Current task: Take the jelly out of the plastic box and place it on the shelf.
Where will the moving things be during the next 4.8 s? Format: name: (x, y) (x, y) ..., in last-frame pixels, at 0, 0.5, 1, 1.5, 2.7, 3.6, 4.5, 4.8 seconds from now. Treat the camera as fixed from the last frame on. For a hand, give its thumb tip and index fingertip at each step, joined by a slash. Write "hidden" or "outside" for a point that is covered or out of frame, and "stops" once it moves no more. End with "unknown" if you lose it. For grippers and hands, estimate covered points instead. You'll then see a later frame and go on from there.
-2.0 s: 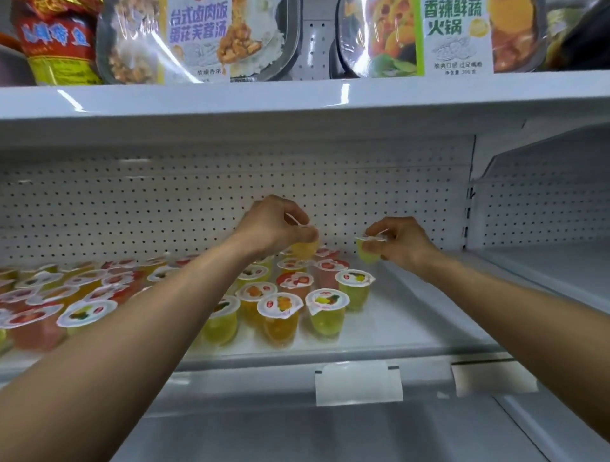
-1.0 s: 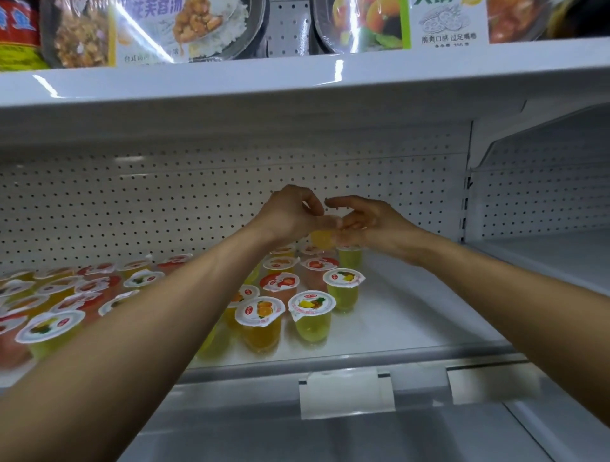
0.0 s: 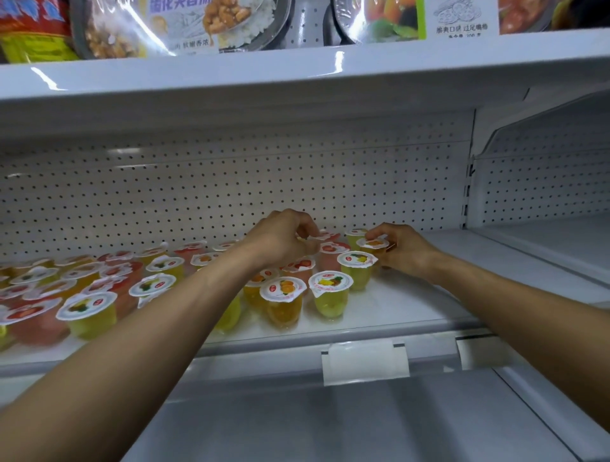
left hand: (320, 245)/(318, 235) (319, 279)/(308, 241) outside outside outside outside outside outside
right hand: (365, 262)/(363, 240) (411, 271)/(411, 247) outside outside outside outside outside outside

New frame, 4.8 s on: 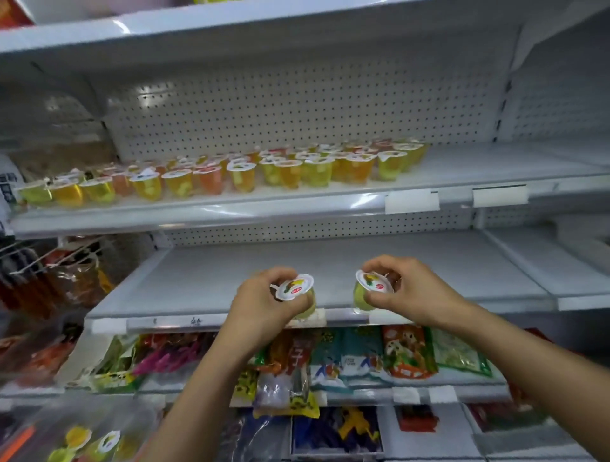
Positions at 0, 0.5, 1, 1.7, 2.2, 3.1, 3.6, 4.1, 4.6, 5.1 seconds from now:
green jelly cup: (370, 290) (410, 182) (429, 155) (420, 164) stops
green jelly cup: (297, 294) (364, 203) (383, 165) (403, 140) (446, 131) (437, 155) stops
left hand: (311, 297)/(301, 275) (378, 201)/(369, 180) (400, 158)/(387, 141) (430, 129)/(411, 125) (442, 140)/(426, 129) (434, 149)/(423, 135) (288, 245)/(280, 233) (19, 400)/(15, 397) outside outside
right hand: (362, 296)/(358, 272) (402, 181)/(405, 167) (419, 156)/(421, 142) (414, 153)/(405, 118) (445, 141)/(450, 115) (451, 151)/(445, 135) (350, 218)/(340, 206) (107, 359)/(101, 350) (74, 431)/(78, 426) (107, 447)/(98, 437)

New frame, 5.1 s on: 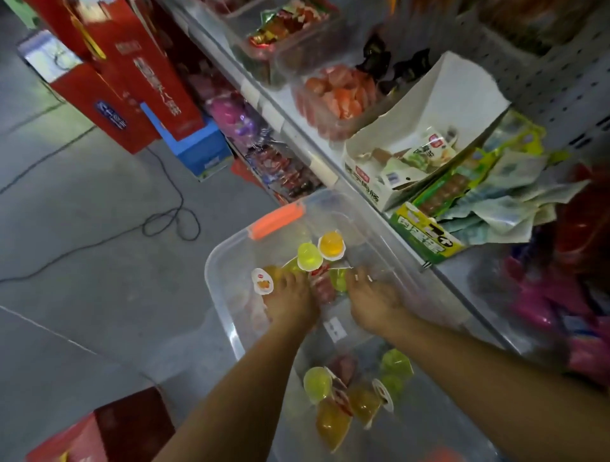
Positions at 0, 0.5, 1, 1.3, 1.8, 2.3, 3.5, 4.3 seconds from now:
green jelly cup: (360, 279) (358, 313) outside hidden hidden hidden hidden hidden
green jelly cup: hidden (310, 293) outside hidden hidden hidden hidden hidden
left hand: (314, 305)/(300, 274) (343, 292)/(315, 276) outside unknown
right hand: (362, 302)/(354, 269) (348, 319)/(357, 281) outside unknown

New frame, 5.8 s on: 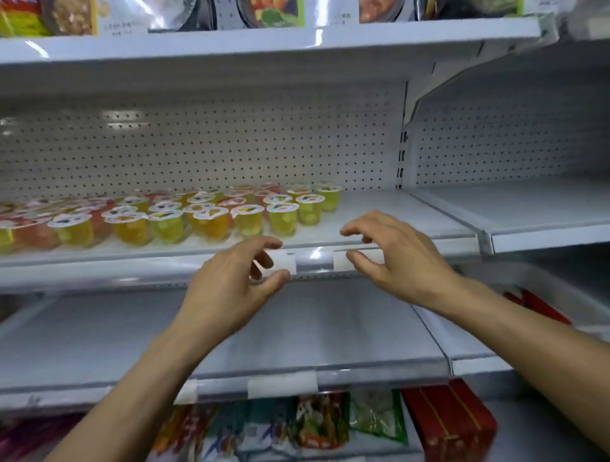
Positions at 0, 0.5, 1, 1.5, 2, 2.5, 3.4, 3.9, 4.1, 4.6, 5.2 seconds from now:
orange jelly cup: hidden hidden hidden outside outside outside outside outside (20, 454) (266, 324) (314, 210)
pink jelly cup: hidden hidden hidden hidden hidden hidden outside outside outside (187, 350) (244, 246)
left hand: (288, 274)/(283, 246) (99, 423)/(97, 395) outside outside outside outside outside outside outside (205, 350)/(199, 325) (263, 241)/(252, 228)
right hand: (351, 255)/(343, 235) (175, 390)/(166, 348) outside outside outside outside outside outside outside/(15, 437) (251, 343)/(256, 317) (303, 217)/(310, 196)

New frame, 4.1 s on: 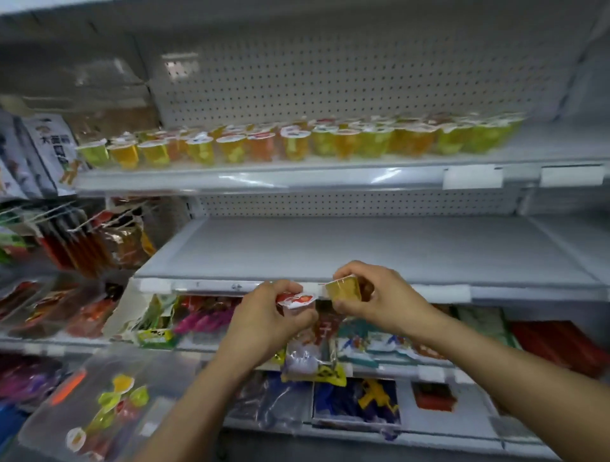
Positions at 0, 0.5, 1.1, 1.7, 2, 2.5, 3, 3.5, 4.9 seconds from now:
orange jelly cup: (344, 291) (536, 213) (538, 125) (519, 137) (527, 136) (526, 135) (525, 133) (525, 133) hidden
pink jelly cup: (296, 305) (473, 227) (499, 150) (489, 145) (502, 144) (552, 121) (552, 106) (538, 125) hidden
left hand: (318, 311)/(305, 287) (498, 226)/(473, 211) (532, 143)/(497, 136) (511, 143)/(488, 132) (527, 149)/(501, 131) (582, 134)/(543, 101) (509, 131)/(497, 116) (495, 130)/(494, 118) (301, 292)/(290, 280)
right hand: (331, 304)/(334, 280) (524, 226)/(524, 207) (525, 133)/(536, 111) (512, 143)/(518, 124) (531, 132)/(530, 110) (551, 120)/(544, 112) (544, 101)/(544, 94) (531, 119)/(529, 116) (330, 262)/(315, 246)

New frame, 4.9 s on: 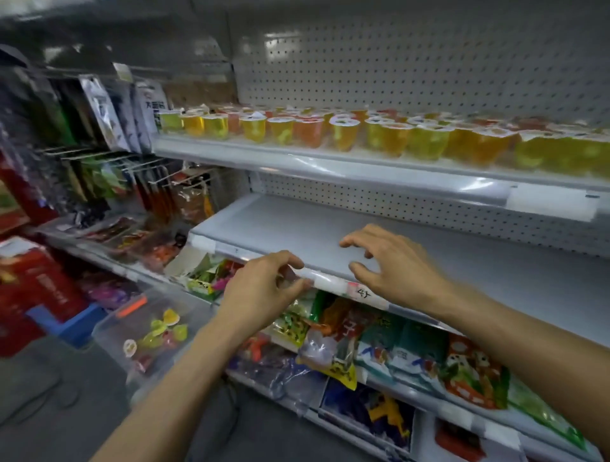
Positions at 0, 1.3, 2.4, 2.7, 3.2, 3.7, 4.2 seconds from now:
green jelly cup: hidden hidden (164, 350) (145, 333) (159, 308) (276, 291) (476, 306)
pink jelly cup: hidden (175, 353) (180, 337) (167, 328) (183, 309) (303, 300) (532, 327)
left hand: (309, 281)/(303, 267) (170, 358)/(167, 361) (163, 349)/(158, 349) (146, 339)/(144, 329) (160, 314)/(159, 298) (276, 303)/(276, 277) (489, 322)/(475, 272)
right hand: (345, 260)/(336, 239) (182, 352)/(179, 350) (174, 340)/(184, 341) (162, 329)/(170, 328) (177, 312)/(186, 307) (297, 304)/(306, 295) (525, 331)/(524, 308)

